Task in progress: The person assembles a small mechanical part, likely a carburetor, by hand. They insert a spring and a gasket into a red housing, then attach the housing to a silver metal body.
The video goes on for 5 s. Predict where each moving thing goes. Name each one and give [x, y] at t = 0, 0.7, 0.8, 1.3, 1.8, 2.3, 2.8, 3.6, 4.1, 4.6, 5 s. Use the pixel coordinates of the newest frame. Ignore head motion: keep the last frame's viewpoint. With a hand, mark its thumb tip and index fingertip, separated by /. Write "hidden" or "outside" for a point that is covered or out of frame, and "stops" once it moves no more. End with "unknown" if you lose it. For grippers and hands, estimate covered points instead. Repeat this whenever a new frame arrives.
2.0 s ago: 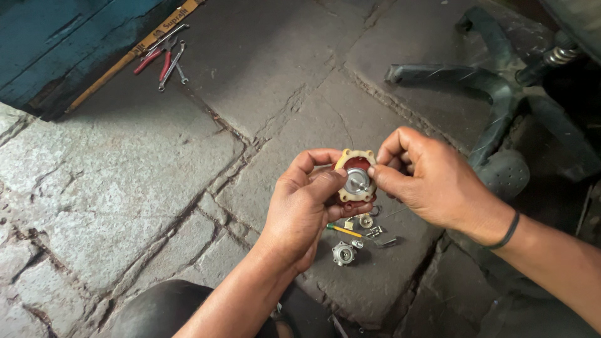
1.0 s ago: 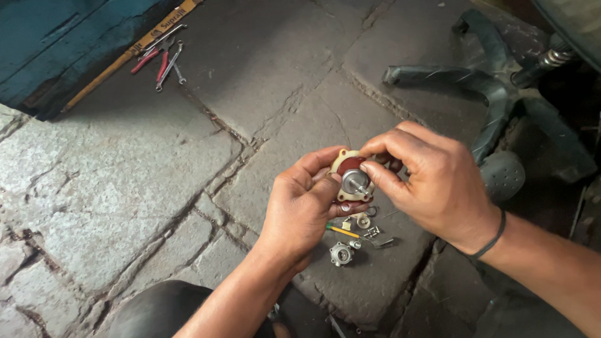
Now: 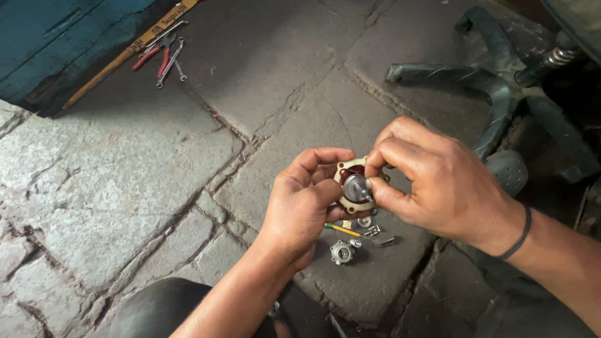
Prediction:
red diaphragm with metal disc and stem: [356, 187] [354, 183] [353, 183] [359, 191] [367, 210] [368, 208] [363, 192] [360, 185] [359, 185] [362, 183] [359, 180]
cream plastic gasket ring: [360, 184] [357, 181] [356, 181] [362, 191] [368, 213] [369, 210] [365, 190] [360, 184] [359, 183] [362, 181] [359, 178]
left hand: [343, 184]/[350, 156] [342, 184]/[341, 157] [341, 186]/[340, 158] [347, 190]/[353, 163] [354, 201]/[359, 180] [354, 201]/[366, 177] [351, 185]/[361, 156] [352, 185]/[355, 154] [355, 187]/[359, 155] [354, 187]/[355, 152] [352, 184]/[356, 148]
right hand: [370, 183]/[377, 172] [373, 178]/[378, 163] [370, 176]/[373, 163] [385, 171]/[370, 172] [394, 191]/[378, 190] [399, 181]/[389, 188] [387, 174]/[371, 169] [369, 174]/[376, 160] [371, 176]/[384, 167] [380, 174]/[376, 152] [369, 171]/[380, 162]

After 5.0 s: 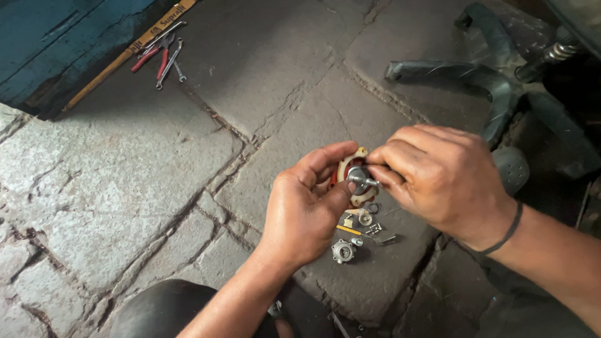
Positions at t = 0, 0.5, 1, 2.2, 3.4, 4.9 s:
red diaphragm with metal disc and stem: [358, 178] [363, 183] [364, 183] [361, 171] [341, 170] [355, 170]
cream plastic gasket ring: [358, 177] [360, 182] [362, 183] [360, 169] [343, 170] [368, 174]
left hand: [351, 183]/[354, 147] [359, 190]/[363, 151] [359, 189]/[360, 151] [341, 170]/[332, 150] [324, 149]/[344, 151] [318, 157]/[352, 142]
right hand: [367, 170]/[378, 160] [380, 167]/[390, 161] [374, 183]/[392, 170] [382, 161]/[374, 146] [367, 171]/[361, 157] [386, 151]/[372, 146]

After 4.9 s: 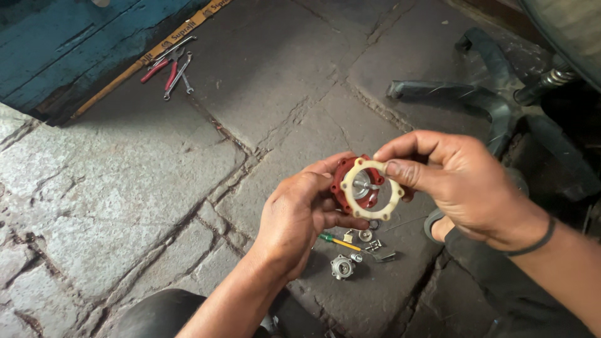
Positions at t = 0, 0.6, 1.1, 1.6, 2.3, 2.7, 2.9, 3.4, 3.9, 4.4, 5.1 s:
red diaphragm with metal disc and stem: [359, 184] [366, 186] [324, 190] [335, 193] [355, 194] [349, 195] [356, 193] [336, 181] [336, 179] [347, 171] [365, 177]
cream plastic gasket ring: [372, 189] [425, 181] [396, 207] [359, 201] [354, 200] [347, 200] [358, 195] [378, 173] [378, 176] [377, 179] [377, 188]
left hand: [323, 170]/[357, 157] [337, 191]/[360, 163] [281, 152]/[327, 181] [324, 165]/[364, 178] [331, 156]/[376, 175] [314, 153]/[355, 172] [323, 164]/[369, 175] [304, 148]/[345, 169] [326, 163]/[337, 166] [356, 182]/[358, 165] [358, 185]/[369, 170]
right hand: [389, 167]/[376, 161] [443, 146]/[432, 144] [397, 183]/[377, 181] [359, 176]/[353, 171] [361, 172]/[362, 158] [354, 205]/[357, 174] [365, 181]/[369, 171] [391, 156]/[383, 146] [386, 158]/[374, 149] [379, 153]/[369, 146] [381, 159]/[363, 156]

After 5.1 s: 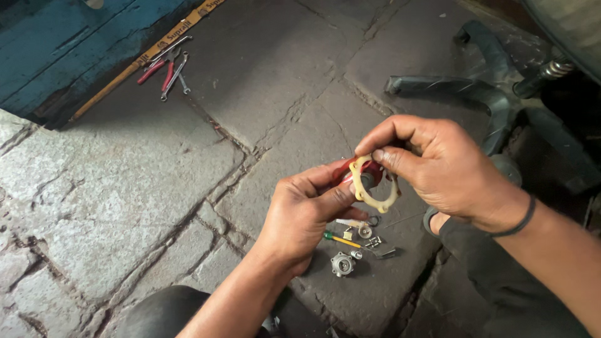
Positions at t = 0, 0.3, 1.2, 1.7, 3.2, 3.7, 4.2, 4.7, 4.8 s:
red diaphragm with metal disc and stem: [362, 173] [372, 179] [368, 179] [351, 177] [356, 175] [349, 164] [349, 159] [344, 158] [343, 160]
cream plastic gasket ring: [374, 184] [376, 186] [371, 179] [367, 177] [365, 170] [351, 166] [351, 159] [345, 155] [344, 157]
left hand: [355, 181]/[366, 166] [355, 185]/[372, 168] [351, 183]/[368, 169] [346, 173]/[349, 175] [333, 157]/[345, 164] [327, 155]/[339, 154] [329, 152]/[321, 142] [339, 167]/[307, 165] [337, 166]/[312, 163]
right hand: [378, 154]/[359, 152] [381, 158]/[362, 156] [386, 154]/[366, 149] [382, 168]/[361, 152] [371, 149]/[356, 140] [365, 148]/[345, 132] [368, 142]/[360, 134] [359, 151]/[359, 134] [360, 154]/[357, 137]

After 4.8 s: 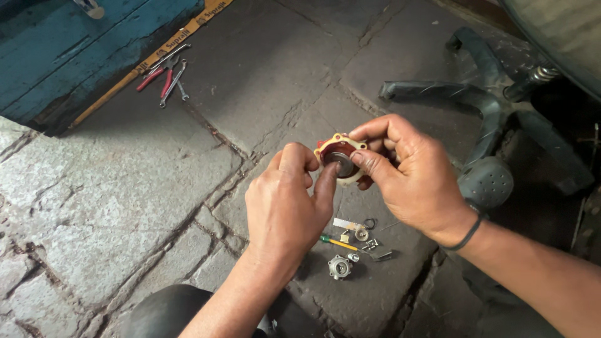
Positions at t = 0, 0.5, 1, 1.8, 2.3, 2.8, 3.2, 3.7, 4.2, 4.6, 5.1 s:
red diaphragm with metal disc and stem: [340, 161] [331, 170] [339, 167] [345, 187] [346, 186] [341, 174] [346, 173] [351, 179] stops
cream plastic gasket ring: [341, 159] [332, 166] [339, 164] [345, 185] [346, 184] [342, 173] [347, 171] [348, 166] [350, 160] stops
left hand: [334, 168]/[310, 164] [313, 161]/[311, 178] [329, 165]/[308, 129] [339, 183]/[334, 169] [341, 181]/[338, 169] [333, 166]/[326, 162] [336, 171]/[328, 162] [341, 177]/[329, 175] [345, 169]/[336, 166] stops
right hand: [357, 155]/[354, 139] [347, 174]/[335, 146] [360, 164]/[357, 140] [360, 171]/[350, 166] [359, 169]/[350, 160] [352, 165]/[342, 155] [359, 157]/[345, 147] [355, 160]/[345, 151] [358, 151]/[340, 157] [357, 154]/[339, 148] [356, 155]/[338, 151]

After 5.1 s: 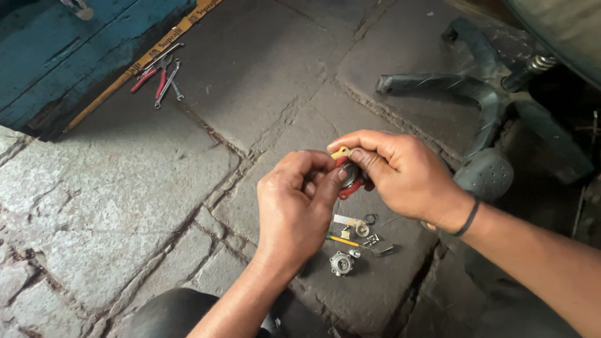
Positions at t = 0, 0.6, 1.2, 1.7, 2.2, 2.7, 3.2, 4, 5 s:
red diaphragm with metal disc and stem: [348, 176] [348, 173] [351, 175] [352, 182] [343, 177] [332, 160] [340, 167] [326, 194] [351, 168]
cream plastic gasket ring: [343, 157] [345, 154] [347, 155] [343, 158] [339, 153] [316, 146] [323, 152] [314, 182] [335, 151]
left hand: [340, 172]/[332, 168] [336, 169]/[331, 160] [341, 173]/[337, 162] [341, 176]/[332, 170] [331, 166]/[325, 160] [314, 153]/[315, 151] [295, 145]/[321, 151] [299, 145]/[346, 167] [320, 167]/[362, 155]
right hand: [351, 153]/[332, 149] [355, 152]/[335, 144] [353, 149]/[335, 152] [349, 155]/[336, 160] [353, 151]/[329, 148] [350, 161]/[338, 131] [339, 178]/[338, 141] [340, 230]/[318, 167] [350, 203]/[357, 131]

